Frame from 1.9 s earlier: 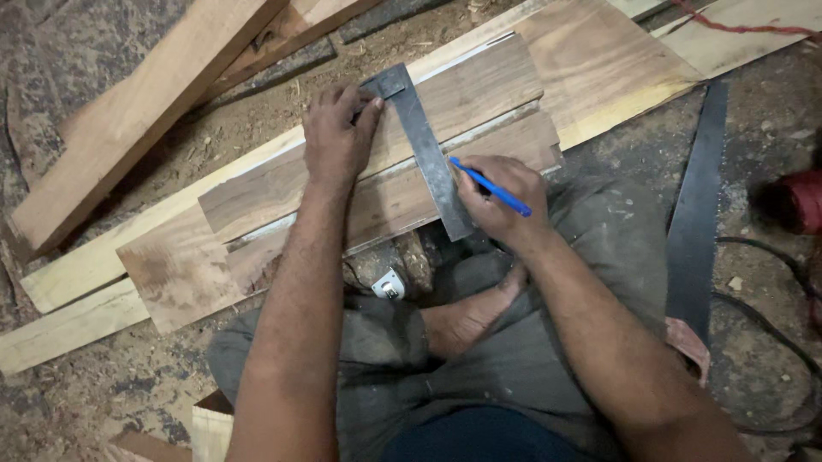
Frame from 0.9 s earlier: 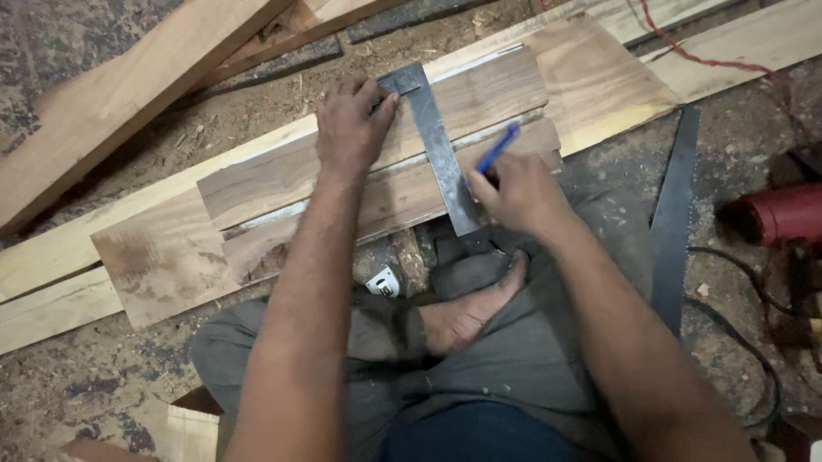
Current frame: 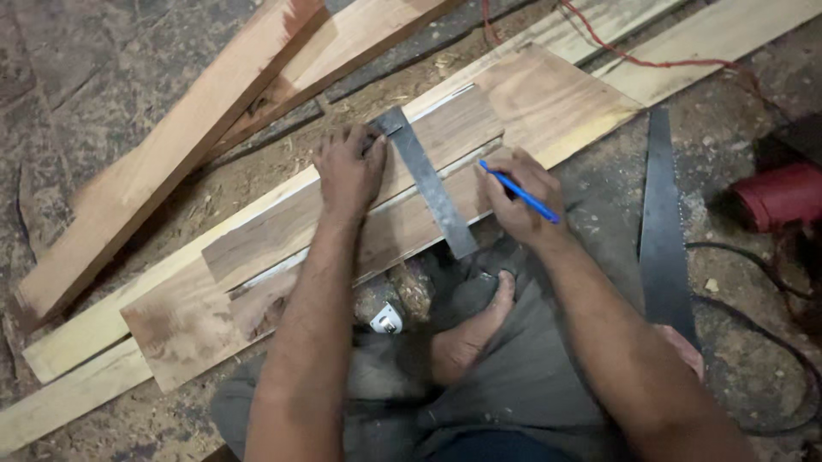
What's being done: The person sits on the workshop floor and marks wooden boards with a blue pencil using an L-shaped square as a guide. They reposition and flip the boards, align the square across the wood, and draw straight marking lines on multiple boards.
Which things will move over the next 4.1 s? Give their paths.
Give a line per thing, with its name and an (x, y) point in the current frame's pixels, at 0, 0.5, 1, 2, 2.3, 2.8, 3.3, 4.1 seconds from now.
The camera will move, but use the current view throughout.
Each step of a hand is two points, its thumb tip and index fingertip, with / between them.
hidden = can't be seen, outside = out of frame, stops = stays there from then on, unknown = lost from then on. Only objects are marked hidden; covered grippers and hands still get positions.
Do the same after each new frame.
L-shaped metal try square: (421, 171) (438, 158) (440, 156) (449, 153) (452, 150) (449, 147) (446, 148) (459, 146)
blue pencil: (519, 191) (508, 193) (506, 200) (561, 183) (529, 185) (524, 185) (523, 184) (506, 140)
left hand: (385, 142)/(376, 134) (401, 131)/(394, 124) (402, 129)/(396, 124) (410, 128)/(403, 119) (402, 134)/(407, 113) (395, 134)/(409, 113) (391, 134)/(405, 113) (402, 132)/(416, 111)
right hand: (489, 173)/(491, 165) (481, 183)/(480, 174) (482, 194)/(481, 182) (515, 185)/(519, 176) (497, 176)/(499, 165) (496, 176)/(497, 165) stops

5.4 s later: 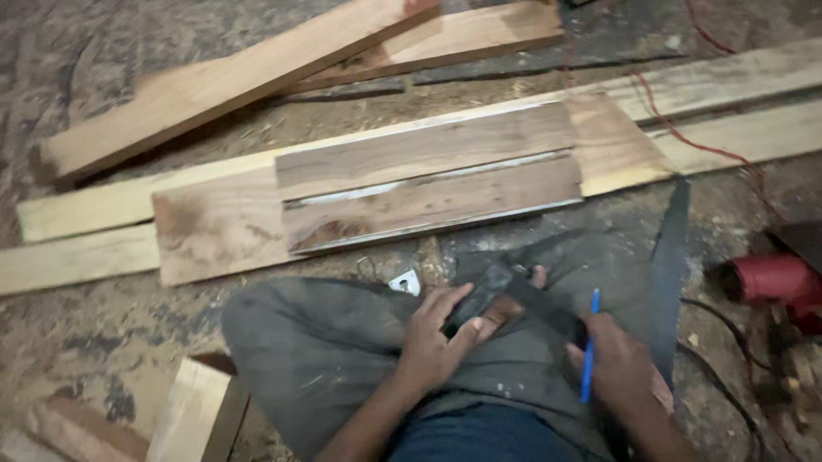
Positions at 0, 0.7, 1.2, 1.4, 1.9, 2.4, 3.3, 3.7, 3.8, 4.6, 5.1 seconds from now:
L-shaped metal try square: (529, 298) (674, 109) (614, 120) (626, 126) (721, 141) (669, 137) (481, 130) (424, 159) (425, 160) (436, 161) (434, 162)
blue pencil: (590, 346) (631, 191) (599, 194) (598, 205) (637, 196) (644, 174) (512, 193) (488, 232) (550, 235) (530, 81) (489, 102)
short brown board with a white edge: (434, 204) (438, 199) (437, 203) (436, 216) (417, 185) (441, 152) (416, 149) stops
left hand: (471, 323)/(464, 289) (278, 213)/(279, 207) (287, 214)/(298, 210) (281, 233)/(288, 221) (232, 247)/(230, 242) (252, 208)/(249, 194) (362, 135)/(337, 86) (389, 102)/(382, 95) (392, 108)/(377, 100) (411, 120)/(389, 84) (408, 121)/(387, 85)
right hand: (570, 346)/(582, 313) (606, 163)/(608, 163) (571, 166)/(580, 179) (577, 178)/(584, 186) (616, 163)/(615, 158) (623, 137)/(627, 126) (487, 191)/(515, 158) (475, 204)/(481, 183) (509, 187)/(501, 173) (491, 95)/(490, 102) (453, 145)/(456, 146)

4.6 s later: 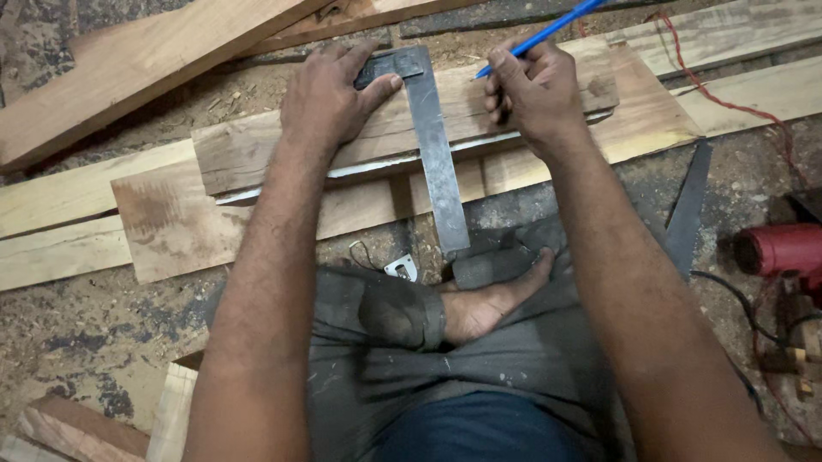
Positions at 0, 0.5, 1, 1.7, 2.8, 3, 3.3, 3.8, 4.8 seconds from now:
L-shaped metal try square: (432, 133) (430, 134) (432, 135) (432, 136) (464, 136) (466, 134) (473, 136) (481, 144) (479, 140)
blue pencil: (542, 35) (493, 62) (495, 114) (477, 93) (559, 40) (559, 45) (561, 58) (554, 97) (541, 43)
left hand: (402, 86)/(373, 42) (398, 88)/(371, 43) (400, 86)/(373, 43) (401, 84)/(374, 45) (423, 80)/(412, 62) (418, 84)/(413, 73) (423, 87)/(418, 79) (427, 100)/(423, 85) (428, 94)/(425, 82)
right hand: (495, 54)/(493, 61) (451, 117)/(455, 116) (446, 135)/(452, 130) (444, 92)/(445, 83) (514, 76)/(511, 87) (512, 84)/(510, 93) (514, 100)/(517, 105) (509, 130)/(514, 129) (492, 72)/(500, 72)

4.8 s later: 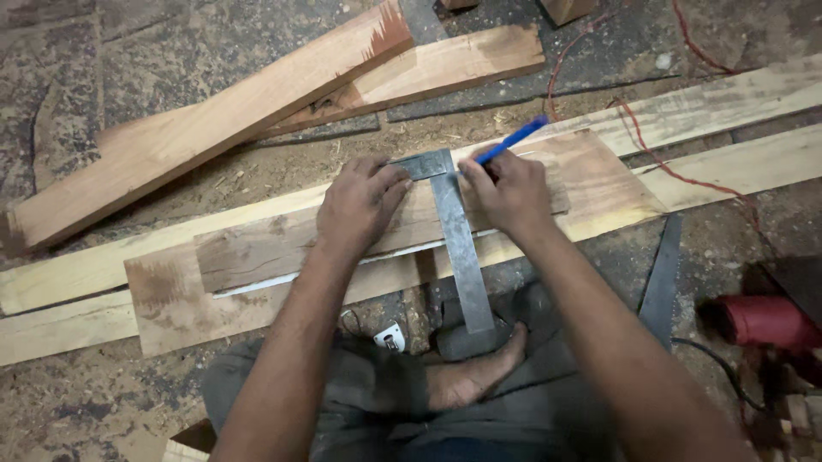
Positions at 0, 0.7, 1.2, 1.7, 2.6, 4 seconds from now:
L-shaped metal try square: (455, 226) (450, 224) (489, 215) (498, 223) (506, 218) (509, 215)
blue pencil: (506, 142) (620, 184) (609, 225) (624, 243) (580, 201) (578, 212)
left hand: (407, 187)/(405, 176) (410, 181)/(406, 170) (444, 177)/(440, 166) (446, 188)/(445, 175) (454, 181)/(453, 169) (457, 176)/(455, 165)
right hand: (464, 167)/(472, 165) (567, 187)/(566, 182) (561, 217)/(566, 207) (571, 235)/(577, 224) (536, 208)/(537, 204) (534, 205)/(534, 195)

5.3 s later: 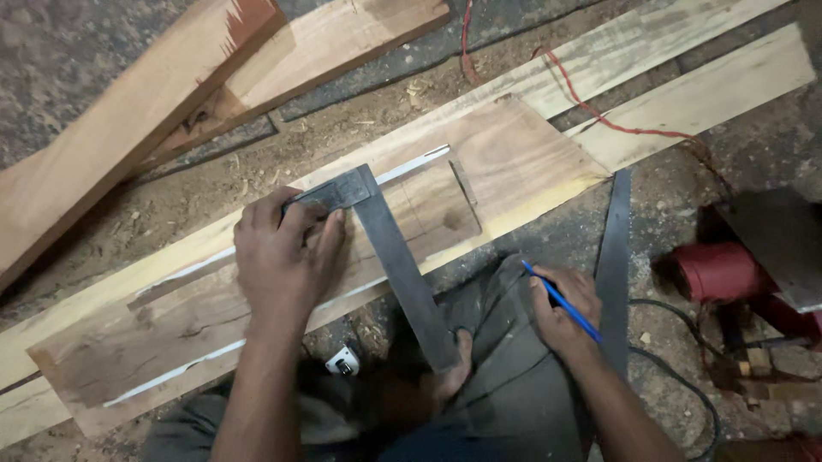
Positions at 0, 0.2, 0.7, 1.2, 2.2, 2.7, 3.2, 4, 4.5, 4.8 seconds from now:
L-shaped metal try square: (393, 254) (395, 253) (424, 236) (431, 232) (440, 215) (443, 212) (554, 317) (545, 333) (553, 327) (526, 293)
blue pencil: (561, 302) (560, 303) (559, 302) (557, 277) (491, 196) (481, 258) (585, 346) (571, 359) (575, 353) (552, 330)
short brown board with a white edge: (285, 291) (285, 291) (285, 291) (285, 291) (285, 291) (285, 291) (278, 280) (282, 215) (287, 231) (297, 238)
left hand: (339, 217)/(319, 213) (341, 223)/(324, 212) (362, 205)/(352, 194) (368, 198)/(358, 188) (379, 176)/(370, 165) (399, 238)/(381, 211) (360, 300)/(335, 248) (337, 239)/(301, 195) (323, 250)/(276, 170) (320, 261)/(275, 182)
right hand: (536, 279)/(538, 270) (533, 280)/(536, 270) (532, 279)/(536, 271) (520, 250)/(524, 234) (455, 201)/(456, 187) (461, 269)/(488, 235) (556, 350)/(580, 320) (545, 364)/(566, 333) (551, 359)/(572, 326) (515, 333)/(544, 297)

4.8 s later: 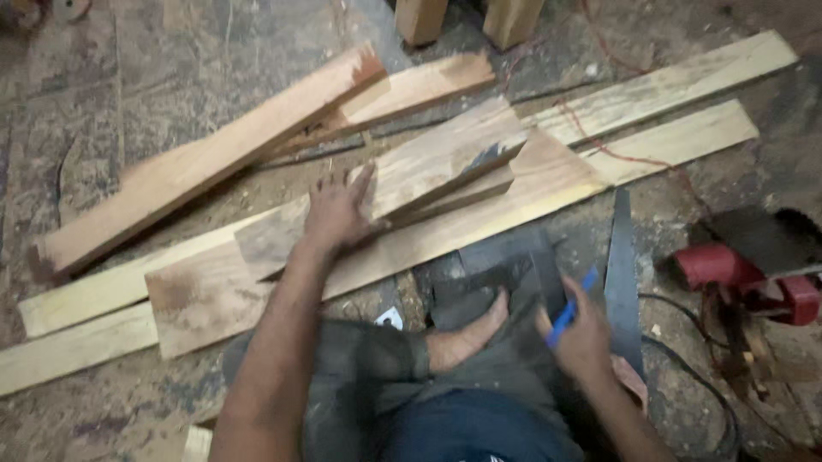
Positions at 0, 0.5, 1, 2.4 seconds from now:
L-shaped metal try square: (548, 276) (409, 186) (400, 199) (408, 196)
blue pencil: (572, 308) (438, 215) (479, 199) (440, 169)
left hand: (388, 226)/(368, 163) (355, 151)/(349, 152) (360, 171)/(340, 153) (362, 169)/(349, 148)
right hand: (540, 311)/(564, 279) (433, 212)/(437, 183) (452, 203)/(449, 191) (422, 184)/(424, 176)

